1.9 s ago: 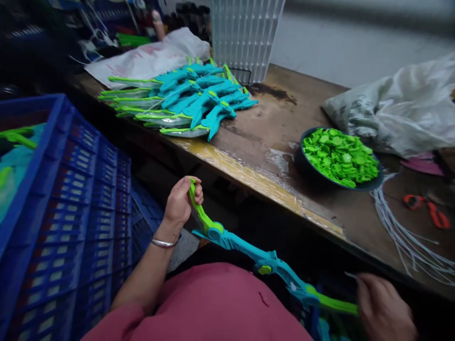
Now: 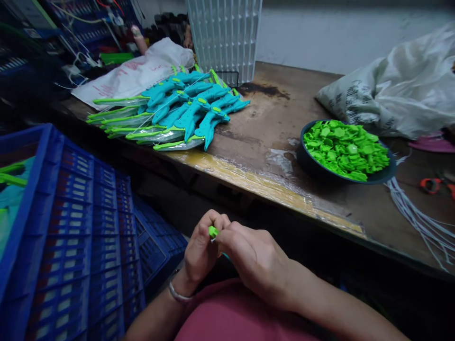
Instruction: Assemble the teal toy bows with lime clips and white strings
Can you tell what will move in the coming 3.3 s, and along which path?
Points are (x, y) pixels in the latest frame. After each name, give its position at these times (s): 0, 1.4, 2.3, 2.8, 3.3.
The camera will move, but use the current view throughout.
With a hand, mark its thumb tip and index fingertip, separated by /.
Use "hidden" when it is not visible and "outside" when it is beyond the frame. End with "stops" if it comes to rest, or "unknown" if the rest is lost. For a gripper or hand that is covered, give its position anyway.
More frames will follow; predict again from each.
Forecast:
teal toy bow with lime limbs: (213, 232) (279, 292) (274, 293) (281, 291) (262, 282)
white string: (214, 240) (403, 315) (415, 326) (407, 325) (388, 310)
left hand: (202, 224)/(218, 238) (240, 222)/(243, 228) (242, 219)/(238, 230) (243, 224)/(241, 229) (240, 220)/(237, 228)
right hand: (226, 245)/(216, 249) (242, 226)/(250, 227) (251, 229)/(247, 237) (250, 221)/(251, 228) (251, 225)/(241, 229)

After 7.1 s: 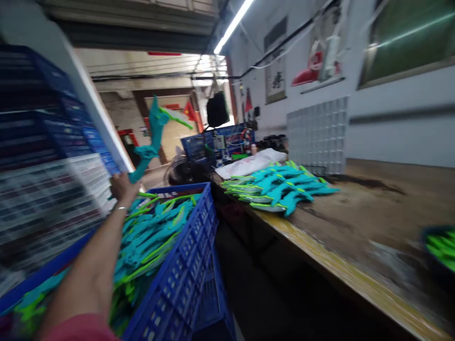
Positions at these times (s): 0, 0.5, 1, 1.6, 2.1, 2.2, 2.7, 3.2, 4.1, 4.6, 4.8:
teal toy bow with lime limbs: (147, 152) (285, 198) outside outside outside outside outside (295, 241) (349, 294) (366, 328) (371, 335)
small lime clip: hidden hidden hidden hidden hidden hidden hidden hidden (387, 304) (373, 337) outside
left hand: (146, 174)/(133, 180) (258, 248)/(260, 225) (312, 315)/(331, 306) outside outside outside outside (303, 260)/(297, 256) (353, 302)/(347, 298) outside/(368, 328) outside/(379, 334)

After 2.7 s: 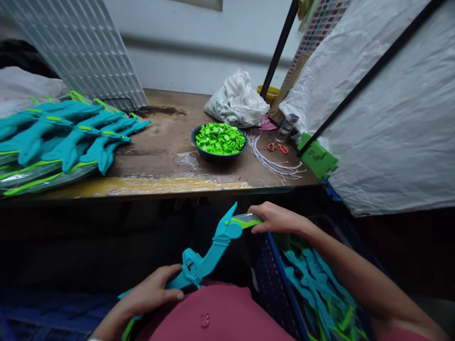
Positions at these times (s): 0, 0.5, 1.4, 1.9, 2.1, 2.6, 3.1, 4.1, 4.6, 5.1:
teal toy bow with lime limbs: (193, 268) (107, 199) (166, 204) (173, 219) (175, 221) (199, 200) (185, 200) (167, 209) (171, 215) (181, 214)
small lime clip: hidden hidden (181, 191) (175, 222) (178, 221) (199, 203) (185, 203) (170, 214) (173, 220) (183, 220)
left hand: (186, 295)/(193, 275) (122, 211)/(121, 211) (166, 208)/(168, 206) (176, 226)/(176, 216) (180, 226)/(181, 213) (191, 205)/(199, 200) (180, 211)/(189, 200) (171, 218)/(175, 212) (174, 221)/(178, 220) (180, 221)/(185, 218)
right hand: (252, 233)/(252, 223) (210, 147)/(210, 148) (185, 195)/(186, 196) (186, 232)/(177, 228) (191, 233)/(183, 232) (197, 211)/(198, 196) (184, 211)/(183, 200) (163, 215)/(169, 192) (168, 221)/(178, 202) (182, 221)/(188, 200)

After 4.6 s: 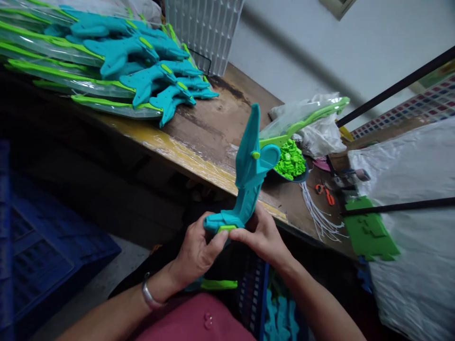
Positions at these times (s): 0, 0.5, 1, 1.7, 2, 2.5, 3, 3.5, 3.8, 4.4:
teal toy bow with lime limbs: (226, 221) (235, 225) (230, 221) (228, 200) (223, 200) (219, 202) (204, 173) (215, 182) (209, 204) (207, 219)
small lime clip: (227, 228) (236, 233) (228, 226) (225, 198) (220, 197) (218, 201) (211, 168) hidden hidden hidden
small lime clip: hidden hidden hidden hidden hidden hidden hidden hidden (287, 177) (212, 223)
left hand: (228, 230)/(227, 227) (236, 235)/(237, 231) (228, 225)/(230, 220) (230, 198)/(229, 202) (223, 200)/(223, 202) (207, 192)/(223, 200) (199, 167)/(212, 164) (219, 188)/(213, 180) (216, 211)/(210, 203) (207, 228)/(206, 216)
right hand: (229, 232)/(236, 208) (237, 236)/(244, 210) (231, 231)/(240, 205) (228, 200)/(229, 199) (221, 202)/(228, 198) (226, 203)/(220, 187) (270, 159)/(272, 159) (287, 156)/(280, 154) (289, 171)/(281, 171) (215, 220)/(212, 218)

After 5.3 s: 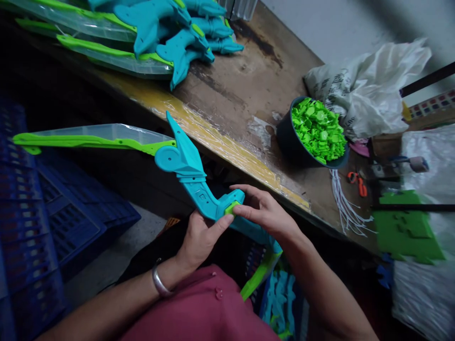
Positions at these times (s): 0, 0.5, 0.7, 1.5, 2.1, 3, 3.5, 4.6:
teal toy bow with lime limbs: (227, 206) (232, 203) (209, 186) (196, 184) (163, 228) (157, 238) (156, 219) (192, 212)
small lime clip: (231, 208) (234, 204) (209, 181) (193, 183) (165, 216) (160, 225) (161, 207) (193, 203)
left hand: (233, 214)/(233, 205) (235, 208)/(234, 200) (213, 186)/(208, 176) (191, 185)/(185, 169) (137, 208)/(144, 205) (123, 206)/(138, 214) (125, 228)/(141, 200) (159, 208)/(191, 187)
right hand: (231, 208)/(229, 189) (237, 203)/(236, 185) (309, 196)/(319, 177) (275, 223)/(271, 211) (283, 291)/(269, 261) (275, 317)/(275, 303) (257, 306)/(256, 263) (261, 285)/(257, 281)

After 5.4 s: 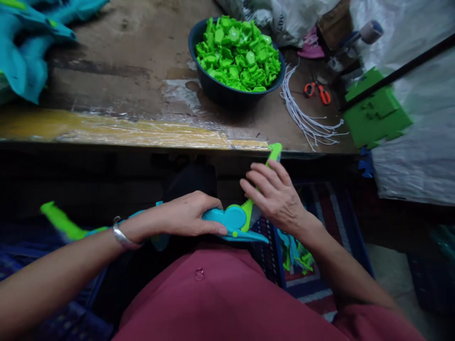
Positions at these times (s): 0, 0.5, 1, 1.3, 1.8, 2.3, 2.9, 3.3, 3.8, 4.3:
teal toy bow with lime limbs: (158, 225) (198, 231) (217, 221) (218, 209) (213, 213) (173, 219) (163, 210) (149, 210) (159, 236) (164, 236)
small lime clip: (161, 228) (199, 236) (220, 226) (220, 214) (211, 215) (168, 223) (156, 213) (143, 212) (152, 239) (156, 240)
left hand: (229, 231)/(218, 221) (256, 197)/(242, 189) (266, 184)/(250, 178) (275, 169)/(255, 158) (295, 173)/(280, 156) unknown
right hand: (254, 190)/(243, 186) (258, 198)/(260, 195) (271, 178)/(269, 171) (284, 162)/(284, 157) (301, 174)/(298, 166) (272, 168)/(273, 151) (369, 27)/(240, 75) (274, 88)/(265, 79) (230, 116)/(214, 117) (243, 113)/(234, 110)

